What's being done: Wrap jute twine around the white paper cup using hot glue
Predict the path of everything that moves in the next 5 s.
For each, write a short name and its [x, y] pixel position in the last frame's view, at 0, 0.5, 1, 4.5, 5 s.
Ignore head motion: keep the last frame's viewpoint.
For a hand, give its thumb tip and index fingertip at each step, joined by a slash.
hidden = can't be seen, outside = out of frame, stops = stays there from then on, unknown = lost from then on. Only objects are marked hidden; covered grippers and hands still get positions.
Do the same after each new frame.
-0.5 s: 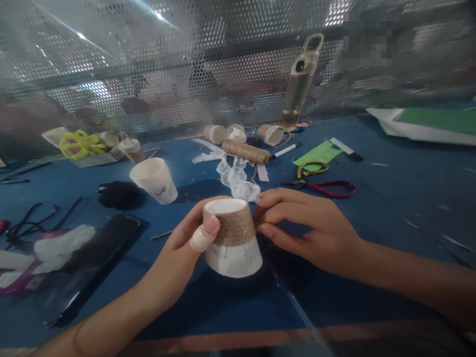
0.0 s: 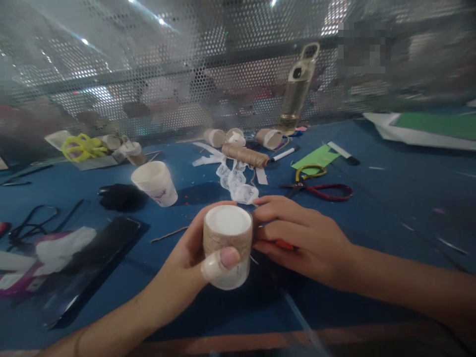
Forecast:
twine-wrapped paper cup: [228, 246] [226, 243] [196, 211] [209, 231] [214, 234]
blue hot glue gun: [281, 266] [281, 266] [281, 266] hidden [340, 196]
left hand: [222, 237]/[230, 208] [226, 233]/[232, 211] [181, 192]/[196, 183] [185, 202]/[220, 195] [202, 210]/[228, 205]
right hand: [255, 243]/[256, 247] [254, 243]/[260, 252] [285, 237]/[279, 238] unknown

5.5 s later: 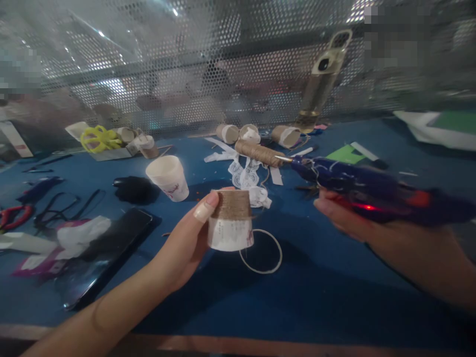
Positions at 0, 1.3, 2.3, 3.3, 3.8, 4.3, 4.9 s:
blue hot glue gun: [376, 190] [367, 269] [367, 269] [369, 268] [372, 265] [370, 268] [368, 273]
left hand: [213, 192]/[237, 194] [225, 208]/[236, 196] [225, 210]/[232, 194] [231, 214]/[233, 195] [226, 212]/[233, 197] [224, 209]/[239, 193] [230, 211]/[238, 192]
right hand: [316, 200]/[325, 199] [325, 253]/[353, 264] [325, 248]/[353, 262] stops

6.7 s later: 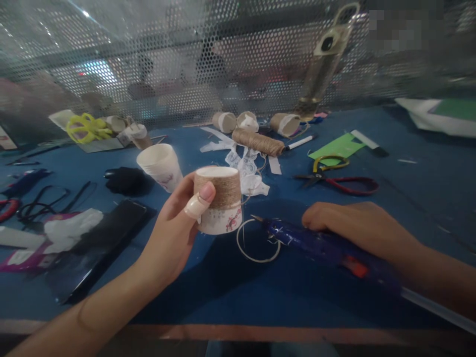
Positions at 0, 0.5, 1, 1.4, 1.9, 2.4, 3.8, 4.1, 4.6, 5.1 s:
twine-wrapped paper cup: [219, 200] [219, 202] [211, 197] [219, 201] [222, 204] [224, 205] [234, 219] [236, 220] stops
left hand: [204, 184]/[219, 175] [206, 185]/[219, 175] [202, 178]/[211, 169] [212, 183]/[218, 174] [218, 193]/[218, 173] [227, 199]/[219, 174] [233, 214]/[232, 182] [235, 217]/[235, 185] [232, 219]/[235, 184] [220, 207]/[235, 184]

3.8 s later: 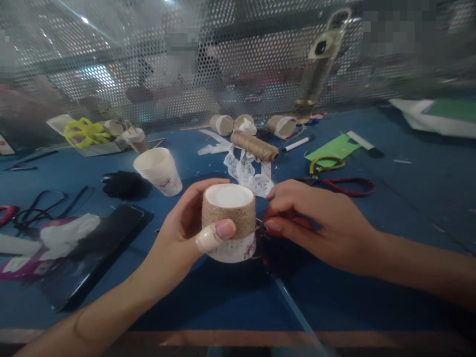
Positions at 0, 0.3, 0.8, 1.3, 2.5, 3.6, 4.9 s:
twine-wrapped paper cup: [229, 223] [232, 224] [232, 226] [232, 227] [220, 218] [229, 237] [234, 235]
spool of jute twine: [254, 146] [254, 146] [254, 146] [254, 146] [286, 145] [286, 152] [286, 152]
left hand: [228, 218]/[228, 186] [230, 222]/[230, 189] [227, 224]/[231, 188] [214, 212]/[230, 188] [184, 198]/[219, 177] [210, 221]/[238, 189] [217, 226]/[236, 193]
right hand: [264, 222]/[269, 225] [264, 221]/[270, 228] [262, 225]/[265, 227] [264, 226]/[270, 234] [313, 171]/[288, 160] [262, 248]/[262, 228] [264, 244]/[275, 251]

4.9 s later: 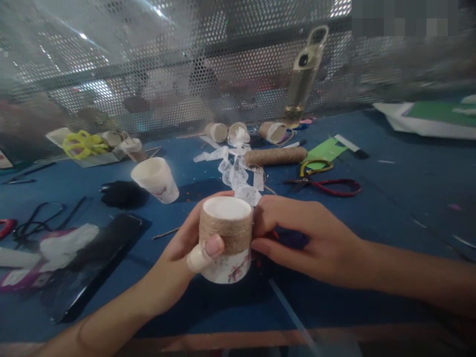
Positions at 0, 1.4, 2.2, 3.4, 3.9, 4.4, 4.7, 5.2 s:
twine-wrapped paper cup: [226, 239] [177, 195] [196, 202] [191, 198] [192, 200] [191, 199] [199, 204] [218, 218]
blue hot glue gun: [271, 260] [283, 249] [332, 230] [329, 212] [334, 257] [334, 229] [333, 210] [348, 224]
left hand: [209, 231]/[228, 199] [144, 175]/[170, 165] [171, 184]/[190, 172] [165, 184]/[182, 169] [166, 182]/[183, 166] [166, 182]/[180, 165] [173, 185]/[195, 173] [196, 198]/[218, 194]
right hand: [253, 246]/[264, 252] [309, 240]/[280, 230] [318, 218]/[314, 222] [304, 224]/[322, 227] [307, 241]/[325, 245] unknown

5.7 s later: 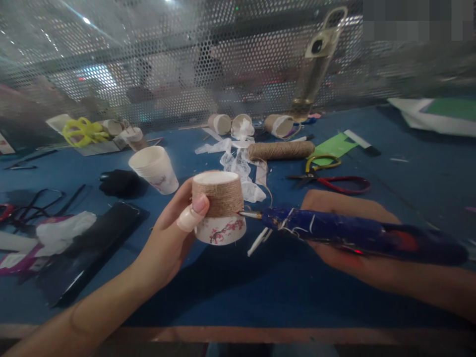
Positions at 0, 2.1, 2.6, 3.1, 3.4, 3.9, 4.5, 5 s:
twine-wrapped paper cup: [219, 207] [217, 206] [217, 205] [218, 205] [217, 205] [207, 196] [222, 207] [225, 208]
blue hot glue gun: [357, 234] hidden hidden [354, 242] [347, 236] [343, 203] [298, 172] [296, 182]
left hand: [199, 192]/[218, 182] [199, 195]/[219, 181] [198, 194]/[211, 173] [196, 194]/[217, 183] [197, 193]/[218, 185] [182, 184]/[202, 175] [206, 191]/[220, 183] [212, 191]/[225, 187]

